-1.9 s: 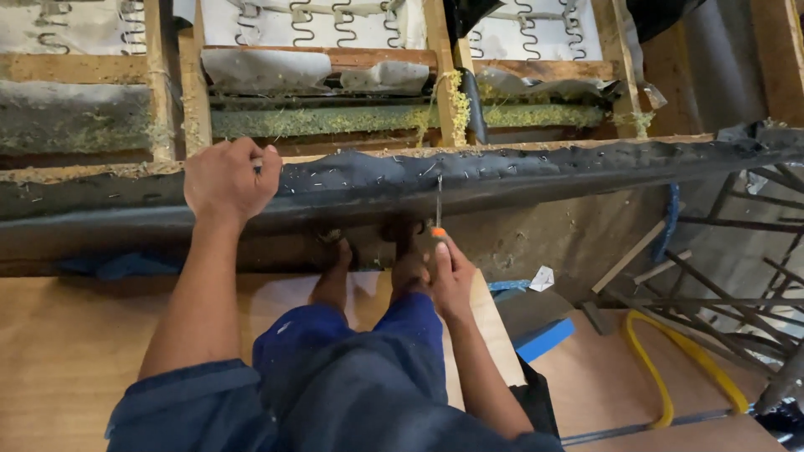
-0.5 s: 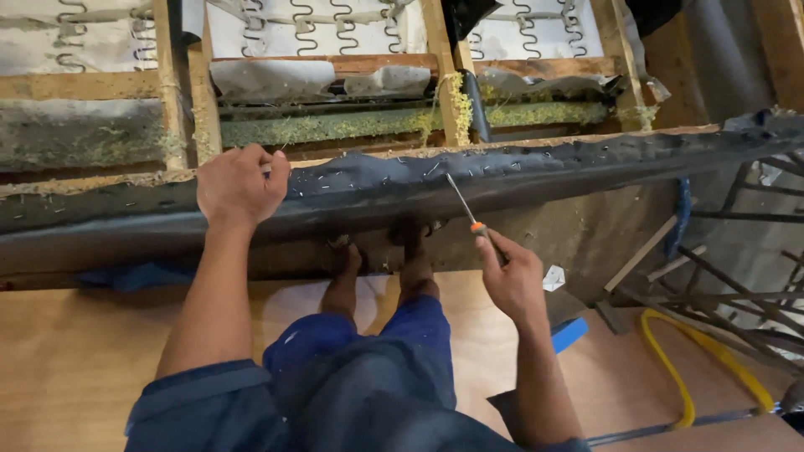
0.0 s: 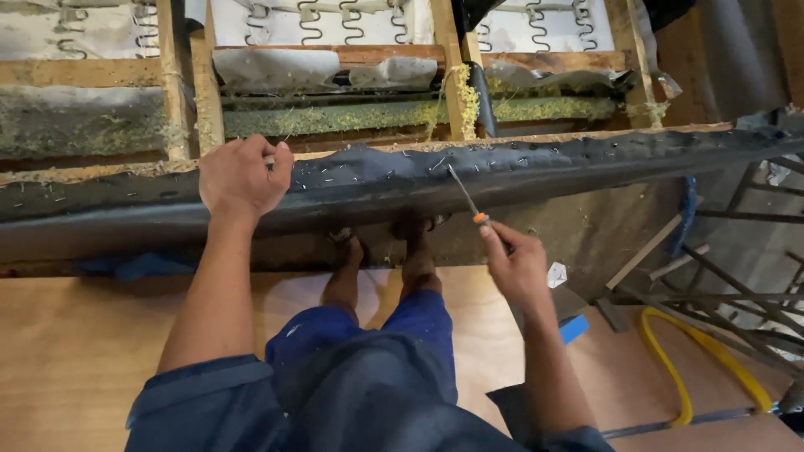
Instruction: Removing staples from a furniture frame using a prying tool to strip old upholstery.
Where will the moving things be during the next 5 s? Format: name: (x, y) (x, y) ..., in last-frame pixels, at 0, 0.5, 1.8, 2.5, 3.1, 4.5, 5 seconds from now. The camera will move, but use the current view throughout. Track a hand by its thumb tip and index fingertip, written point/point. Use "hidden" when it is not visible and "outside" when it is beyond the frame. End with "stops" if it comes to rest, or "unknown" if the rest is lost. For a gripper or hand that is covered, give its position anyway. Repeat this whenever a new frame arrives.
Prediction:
screwdriver with orange and grey handle: (480, 217) (470, 216) (538, 180) (505, 194) (546, 185) (601, 151) (546, 185)
left hand: (285, 146)/(271, 161) (281, 145)/(266, 161) (233, 129)/(257, 144) (233, 117)/(245, 158) (232, 121)/(236, 147) (227, 119)/(242, 142) (241, 119)/(248, 145)
right hand: (484, 233)/(480, 225) (484, 214)/(472, 235) (547, 192)/(547, 171) (517, 193)/(498, 213) (560, 202)/(553, 176) (623, 174)/(635, 141) (565, 204)/(562, 177)

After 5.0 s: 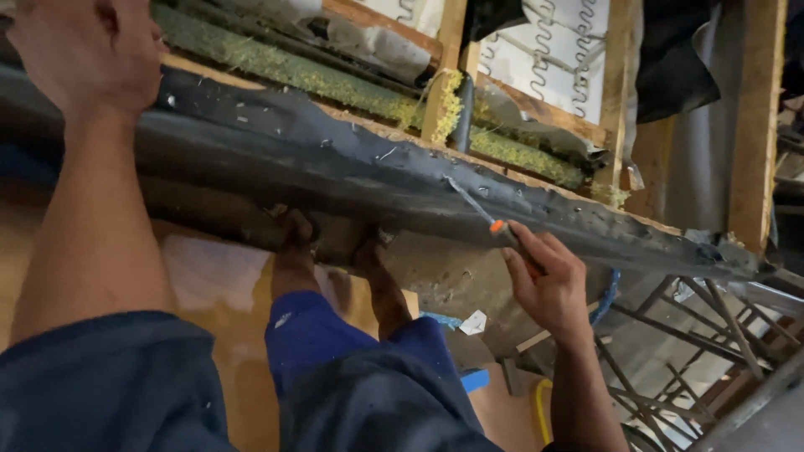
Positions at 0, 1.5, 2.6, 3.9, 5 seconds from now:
screwdriver with orange and grey handle: (495, 225) (466, 214) (462, 214) (515, 200) (506, 205)
left hand: outside/(150, 33) outside/(147, 17) outside/(153, 14) outside/(161, 16) outside/(156, 36)
right hand: (508, 253)/(515, 222) (481, 232)/(469, 210) (464, 240)/(472, 217) (525, 235)/(520, 204) (514, 238)/(512, 209)

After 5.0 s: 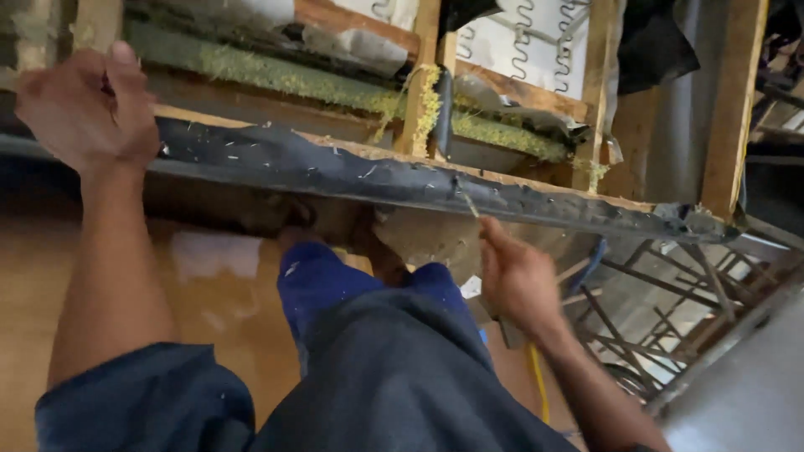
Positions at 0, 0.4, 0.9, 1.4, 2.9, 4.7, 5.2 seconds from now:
screwdriver with orange and grey handle: (477, 217) (469, 218) (489, 228) (479, 224) (476, 238) (408, 235) (498, 233)
left hand: (125, 50)/(142, 94) (111, 42)/(136, 77) (119, 41)/(142, 73) (121, 53)/(134, 89) (121, 39)/(131, 66) unknown
right hand: (485, 248)/(484, 219) (474, 245)/(475, 219) (499, 247)/(494, 217) (482, 240)/(479, 216) (476, 252)/(480, 231) (420, 245)/(417, 249) (504, 247)/(500, 223)

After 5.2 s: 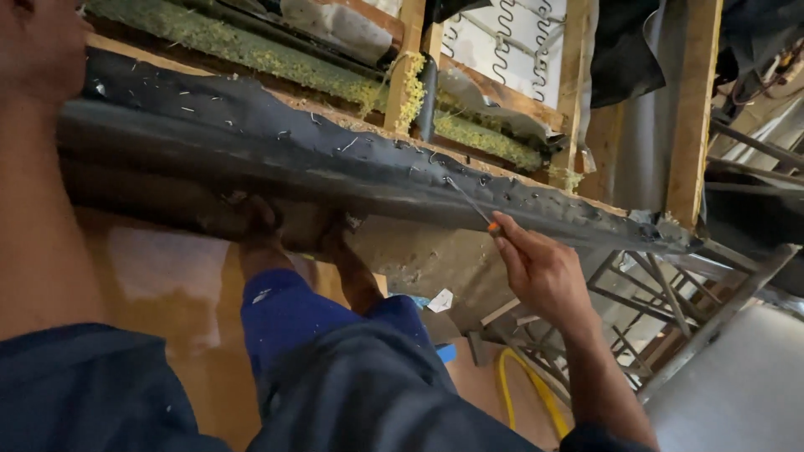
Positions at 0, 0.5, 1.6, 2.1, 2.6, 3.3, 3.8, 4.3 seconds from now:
screwdriver with orange and grey handle: (491, 225) (485, 230) (549, 253) (507, 170) (512, 197) (472, 240) (509, 238) (503, 240)
black leatherette upholstery cover: (339, 172) (339, 172) (339, 172) (339, 172) (377, 200) (384, 233) (356, 219) (348, 217)
right hand: (497, 240)/(494, 214) (484, 251)/(485, 224) (539, 266)/(547, 262) (493, 189)/(511, 187) (479, 226)/(487, 227) (451, 257)/(462, 260) (508, 265)/(517, 247) (497, 280)/(496, 259)

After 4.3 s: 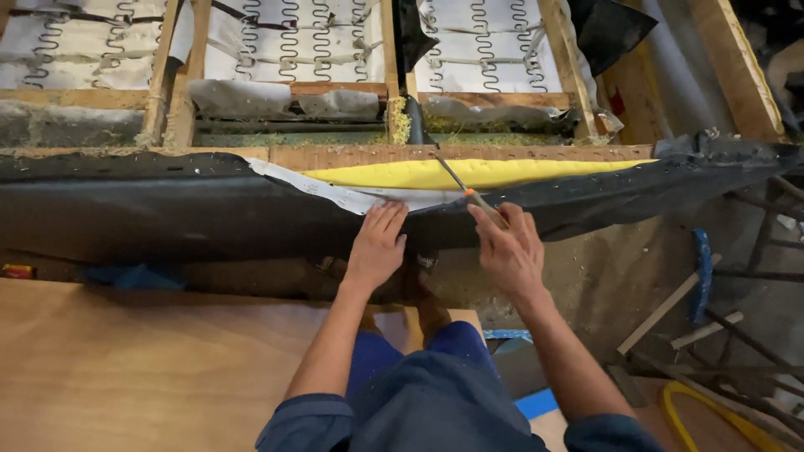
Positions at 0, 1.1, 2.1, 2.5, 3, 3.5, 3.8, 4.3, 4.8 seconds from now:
screwdriver with orange and grey handle: (470, 192) (449, 199) (396, 183) (267, 220) (200, 193) (133, 181) (155, 195) (136, 181) (171, 215)
black leatherette upholstery cover: (371, 229) (369, 198) stops
left hand: (404, 235)/(407, 207) (330, 332)/(326, 327) (235, 414)/(247, 409) (117, 289)/(124, 298) (56, 136)/(56, 173) (54, 136)/(57, 165) (67, 143)/(65, 163) (64, 140)/(62, 166) (62, 142)/(60, 168)
right hand: (481, 229)/(471, 210) (465, 225)/(468, 213) (389, 194)/(399, 186) (271, 240)/(286, 225) (205, 208)/(212, 183) (134, 201)/(143, 175) (151, 207)/(166, 192) (129, 192)/(150, 171) (175, 241)/(169, 211)

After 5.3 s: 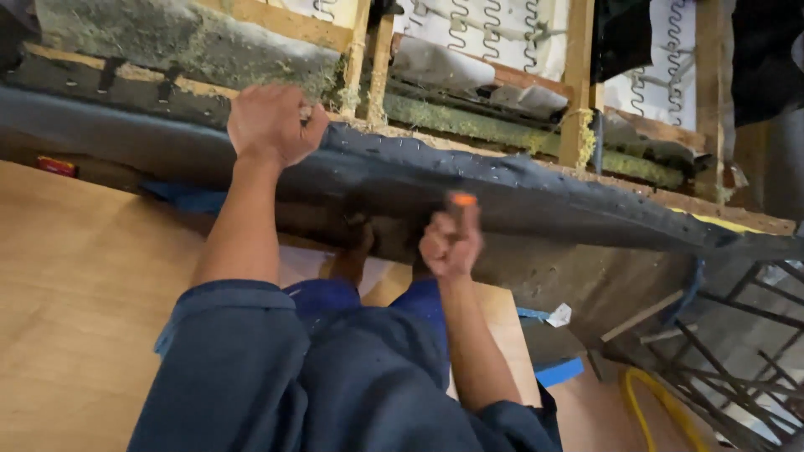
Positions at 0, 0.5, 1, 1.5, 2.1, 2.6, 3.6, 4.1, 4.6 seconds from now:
screwdriver with orange and grey handle: (462, 201) (498, 194) (493, 179) (490, 196) (525, 202) (512, 181) (532, 210) (517, 207) (538, 224)
right hand: (482, 208)/(462, 220) (505, 216)/(504, 190) (525, 206)/(498, 168) (494, 213)/(494, 194) (533, 222)/(537, 197) (524, 203)/(520, 173) (539, 233)/(543, 203) (519, 226)/(525, 206) (537, 243)/(544, 219)

